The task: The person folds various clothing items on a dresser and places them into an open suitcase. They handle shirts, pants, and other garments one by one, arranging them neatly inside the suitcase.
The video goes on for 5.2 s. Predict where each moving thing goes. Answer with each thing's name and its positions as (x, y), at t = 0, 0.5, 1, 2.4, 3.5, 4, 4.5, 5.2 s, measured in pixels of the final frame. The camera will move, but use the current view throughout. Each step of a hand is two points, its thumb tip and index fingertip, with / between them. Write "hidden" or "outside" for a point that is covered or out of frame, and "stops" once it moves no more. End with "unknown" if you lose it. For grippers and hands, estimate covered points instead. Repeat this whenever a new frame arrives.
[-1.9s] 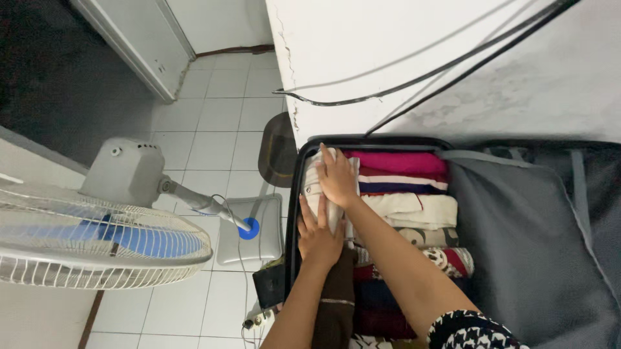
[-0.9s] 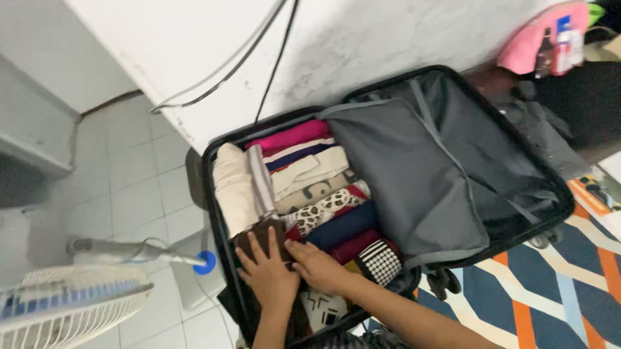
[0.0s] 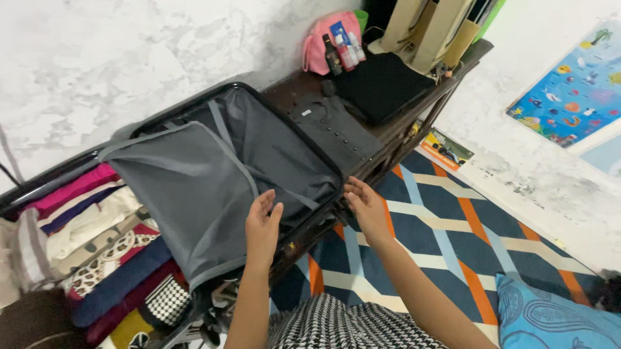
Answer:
gray buttoned shirt: (335, 131) (335, 131) (341, 129) (329, 131) (331, 127) (336, 147) (334, 143) (324, 126)
left hand: (280, 204)/(273, 191) (359, 169)/(353, 158) (373, 156)/(364, 147) (334, 139)/(322, 143) (339, 130)/(318, 122) (313, 143)/(315, 157) (316, 142)/(318, 143) (302, 122)/(301, 126)
right hand: (350, 193)/(349, 179) (397, 169)/(396, 155) (378, 160)/(371, 150) (363, 133)/(346, 124) (351, 120)/(331, 115) (355, 128)/(342, 131) (349, 103)/(349, 119) (345, 84)/(340, 89)

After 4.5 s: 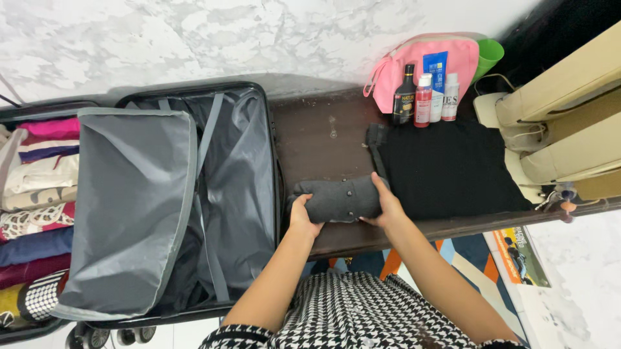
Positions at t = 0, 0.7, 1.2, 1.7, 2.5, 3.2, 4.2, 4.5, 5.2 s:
gray buttoned shirt: (339, 200) (314, 191) (215, 216) (116, 251) (58, 201) (102, 163) (105, 165) (104, 161) (76, 142)
left hand: (310, 193)/(318, 191) (254, 197)/(267, 189) (107, 256)/(135, 237) outside outside outside (1, 159)/outside outside (70, 225)/(92, 217)
right hand: (374, 174)/(372, 185) (357, 169)/(354, 166) (224, 204)/(225, 197) (81, 251)/(94, 241) outside (28, 137)/(56, 133) (28, 148)/(39, 135) (17, 164)/(28, 146) (111, 276)/(138, 249)

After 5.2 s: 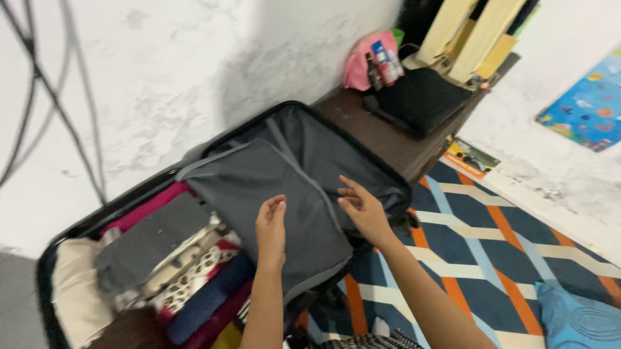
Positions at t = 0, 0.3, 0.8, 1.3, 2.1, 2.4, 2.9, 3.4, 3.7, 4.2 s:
black garment: (421, 100) (421, 100) (421, 100) (421, 100) (414, 108) (411, 110) (421, 100) (420, 99) (418, 109) (422, 99)
left hand: (281, 201)/(284, 195) (387, 174)/(386, 170) (464, 150)/(462, 149) (450, 120)/(446, 121) (424, 112)/(406, 120) (420, 108)/(400, 122) (423, 90)/(413, 97) (427, 92)/(415, 100) (426, 112)/(420, 119) (420, 99)/(421, 103)
right hand: (339, 199)/(341, 176) (430, 185)/(432, 163) (496, 166)/(493, 151) (491, 118)/(483, 112) (459, 100)/(463, 98) (457, 92)/(464, 95) (463, 72)/(453, 75) (456, 66)/(450, 63) (465, 105)/(446, 92) (469, 89)/(453, 81)

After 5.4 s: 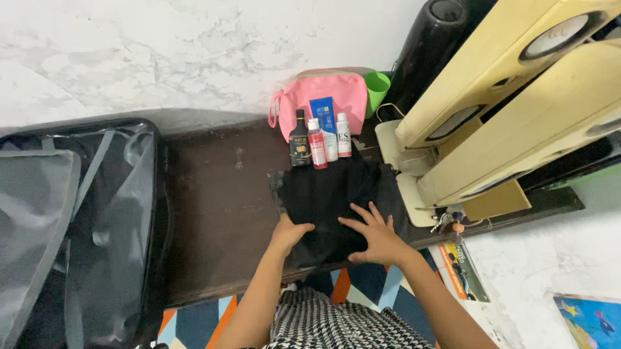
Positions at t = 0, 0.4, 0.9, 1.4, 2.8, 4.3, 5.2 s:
bunch of toiletry bottles and tube: (321, 139) (322, 128) (322, 115) (313, 109) (262, 126) (262, 137) (262, 137)
left hand: (311, 225)/(292, 214) (318, 156)/(288, 139) (330, 138)/(292, 127) (320, 141)/(287, 116) (264, 141)/(238, 133) (290, 185)/(267, 163) (349, 272)/(347, 227)
right hand: (355, 256)/(342, 219) (347, 160)/(359, 144) (332, 145)/(353, 128) (322, 141)/(329, 120) (277, 143)/(286, 135) (310, 173)/(313, 150) (378, 225)/(390, 202)

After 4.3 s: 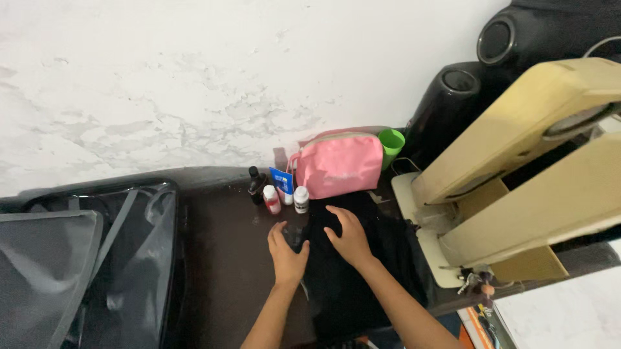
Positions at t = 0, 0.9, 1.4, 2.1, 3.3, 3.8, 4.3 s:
black garment: (354, 267) (355, 257) (354, 255) (348, 256) (344, 232) (341, 226) (346, 231)
left hand: (307, 243)/(284, 222) (372, 339)/(368, 288) (355, 329)/(369, 303) (340, 291)/(331, 274) (321, 241)/(304, 232) (316, 236)/(287, 240) (313, 225)/(314, 227)
right hand: (326, 231)/(329, 208) (400, 286)/(411, 261) (389, 338)/(391, 291) (377, 283)/(382, 259) (365, 226)/(371, 213) (358, 205)/(369, 202) (362, 202)/(365, 203)

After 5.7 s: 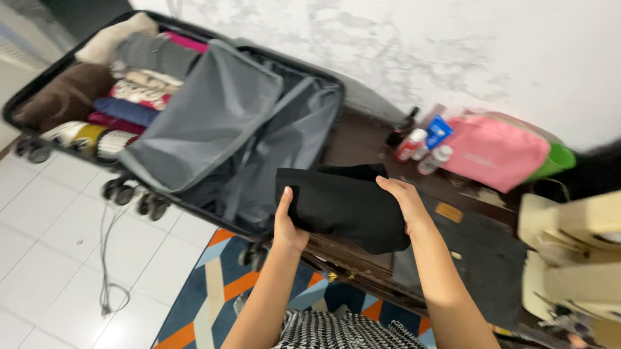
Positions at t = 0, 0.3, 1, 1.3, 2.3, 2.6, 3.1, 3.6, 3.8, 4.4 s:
black garment: (342, 207) (256, 196) (74, 155) (38, 130) (119, 29) (145, 49) (146, 65) (136, 68) (139, 65) (131, 51)
left hand: (287, 189)/(302, 187) (188, 184)/(216, 179) outside/(32, 146) outside/(1, 126) (75, 16)/(98, 20) (118, 38)/(129, 35) (118, 54)/(127, 19) (142, 68)/(158, 61) (144, 63)/(155, 34) (140, 45)/(147, 23)
right hand: (382, 179)/(376, 188) (286, 155)/(287, 166) (99, 115)/(112, 125) (61, 89)/(78, 100) (145, 24)/(160, 22) (159, 39)/(180, 35) (176, 56)/(192, 69) (145, 42)/(158, 43) (160, 45)/(170, 52) (144, 44)/(159, 26)

